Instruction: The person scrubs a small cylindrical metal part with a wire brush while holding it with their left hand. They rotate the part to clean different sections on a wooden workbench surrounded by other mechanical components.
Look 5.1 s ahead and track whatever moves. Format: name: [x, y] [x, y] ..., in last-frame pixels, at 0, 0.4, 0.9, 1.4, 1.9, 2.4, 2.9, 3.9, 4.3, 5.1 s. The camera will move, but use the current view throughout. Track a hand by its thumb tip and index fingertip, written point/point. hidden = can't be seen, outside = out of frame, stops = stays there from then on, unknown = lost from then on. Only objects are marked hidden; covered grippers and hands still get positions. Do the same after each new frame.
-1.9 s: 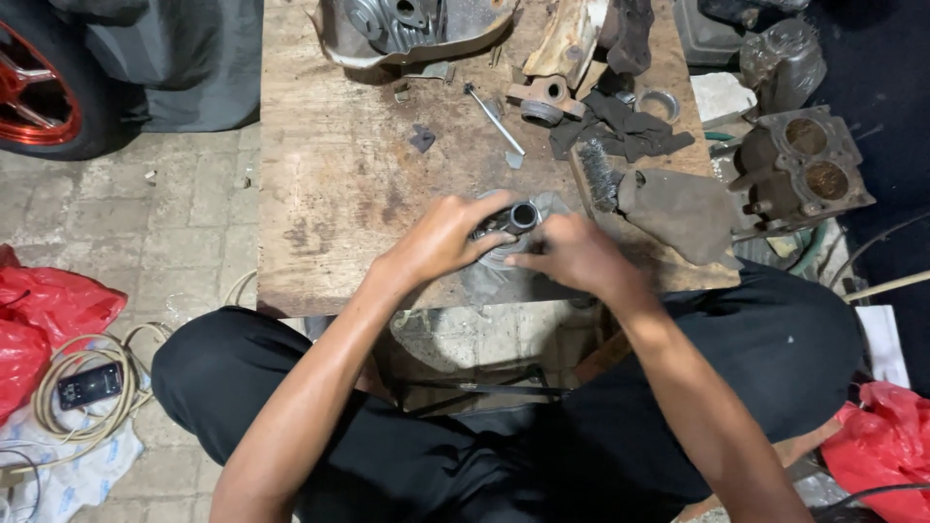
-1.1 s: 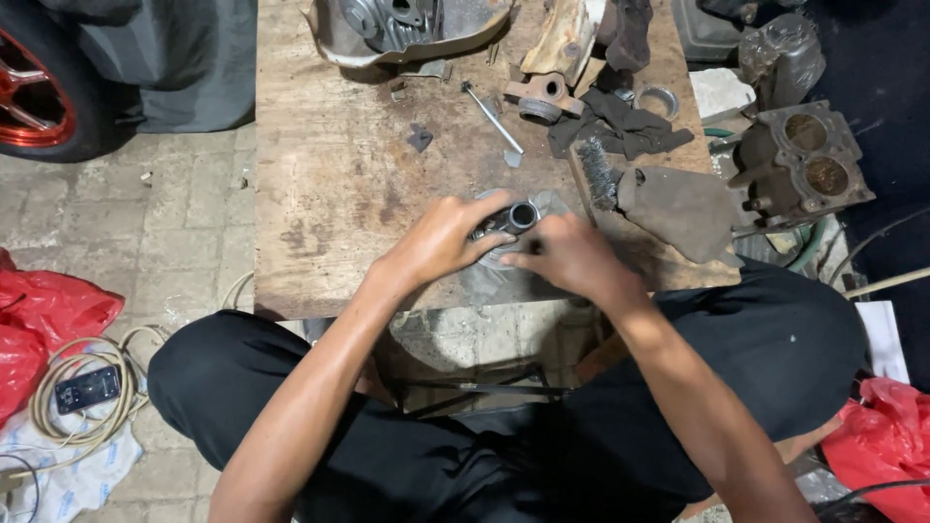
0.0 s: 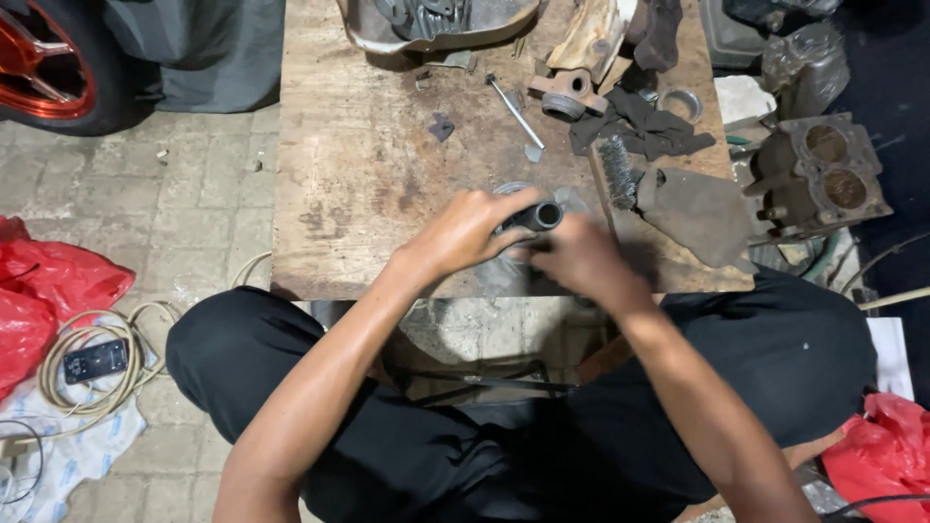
right hand: [512, 258]/[532, 242] [514, 262]/[549, 246] [509, 255]/[534, 247] [517, 250]/[539, 256] [518, 261]/[544, 256] [540, 257]/[553, 257] [524, 260]/[553, 245] [516, 259]/[536, 246] [505, 257]/[536, 250] [508, 257]/[530, 247]

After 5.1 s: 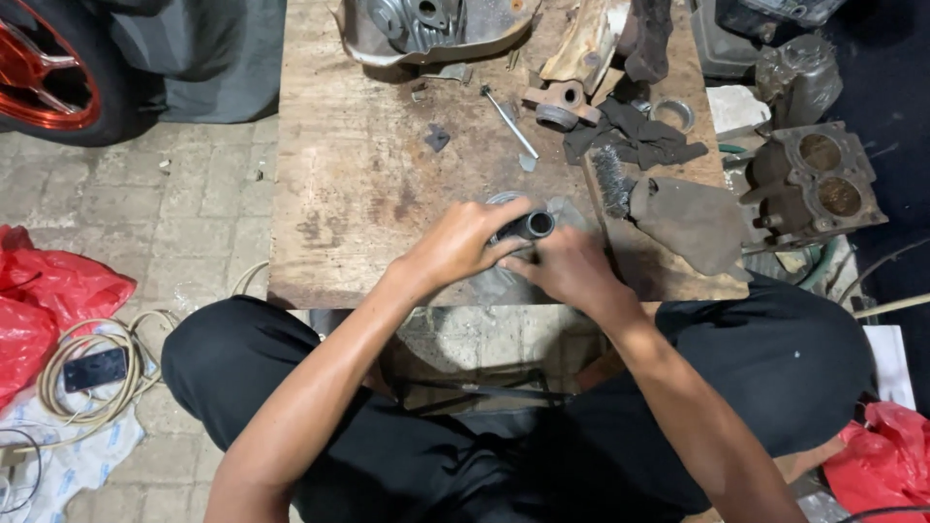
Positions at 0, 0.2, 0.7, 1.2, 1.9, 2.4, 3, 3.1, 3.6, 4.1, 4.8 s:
small dark scrubbing tool: [549, 251] [552, 250] [555, 246] [584, 238] [553, 254] [549, 251] [544, 253] [545, 252] [540, 251] [547, 254] [533, 260]
right hand: [506, 264]/[527, 255] [532, 271]/[558, 259] [534, 266]/[555, 261] [556, 234]/[581, 259] [538, 261]/[543, 256] [529, 260]/[545, 255] [524, 267]/[556, 255] [522, 267]/[554, 251] [520, 266]/[556, 251] [527, 273]/[560, 260] [506, 266]/[530, 274]

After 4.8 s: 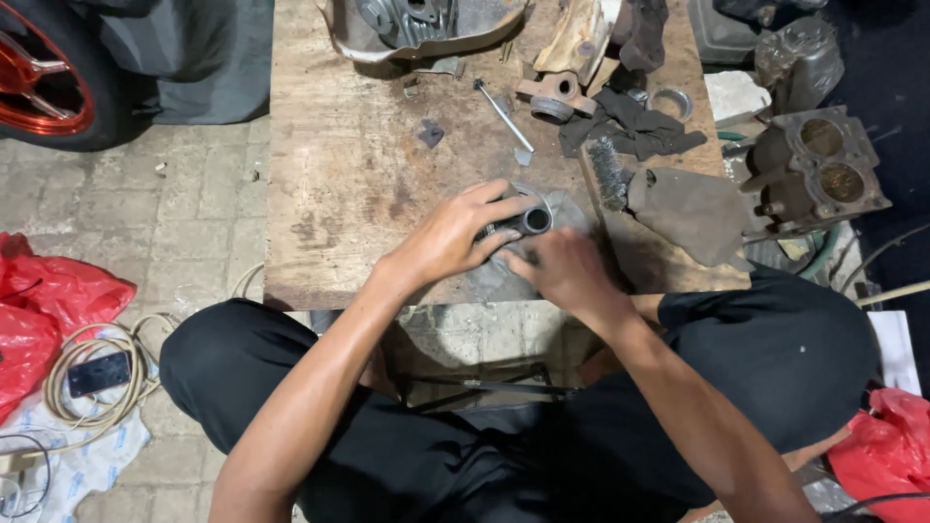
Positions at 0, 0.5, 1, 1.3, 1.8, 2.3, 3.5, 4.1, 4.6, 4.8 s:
right hand: [503, 262]/[528, 270] [508, 258]/[533, 263] [515, 259]/[542, 263] [504, 255]/[536, 266] [509, 264]/[532, 257] [522, 260]/[542, 259] [516, 262]/[534, 259] [520, 258]/[541, 259] [512, 261]/[532, 252] [520, 262]/[542, 252]

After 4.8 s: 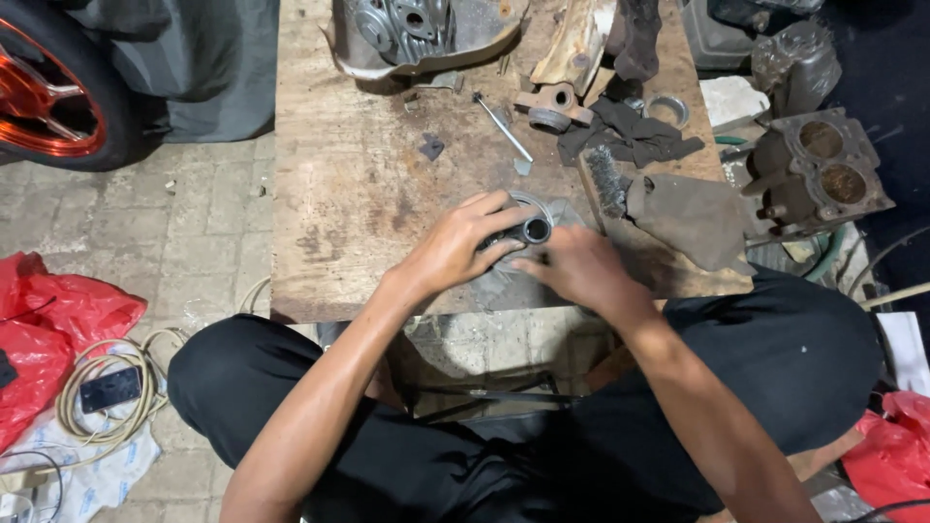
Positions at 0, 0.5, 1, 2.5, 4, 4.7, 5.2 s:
small dark scrubbing tool: [541, 257] [547, 255] [587, 221] [556, 254] hidden hidden hidden
right hand: [522, 268]/[544, 258] [527, 266]/[550, 256] [586, 223]/[603, 243] [538, 268]/[555, 263] [513, 274]/[544, 283] [519, 271]/[553, 280] [506, 269]/[541, 282]

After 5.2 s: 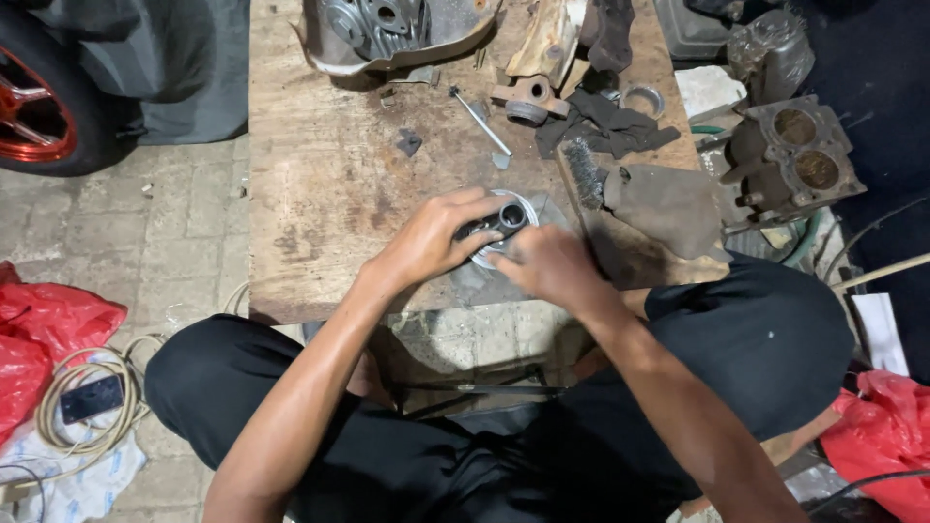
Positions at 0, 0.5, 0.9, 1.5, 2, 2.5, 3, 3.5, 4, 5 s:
small dark scrubbing tool: hidden hidden hidden hidden [526, 247] hidden hidden hidden [520, 250] [551, 241]
right hand: [491, 261]/[526, 273] [489, 259]/[521, 274] [491, 263]/[513, 266] [495, 265]/[519, 264] [507, 262]/[532, 262] [504, 266]/[530, 262] [499, 262]/[520, 270] [502, 266]/[518, 257] [497, 264]/[520, 263] [524, 262]/[543, 247]

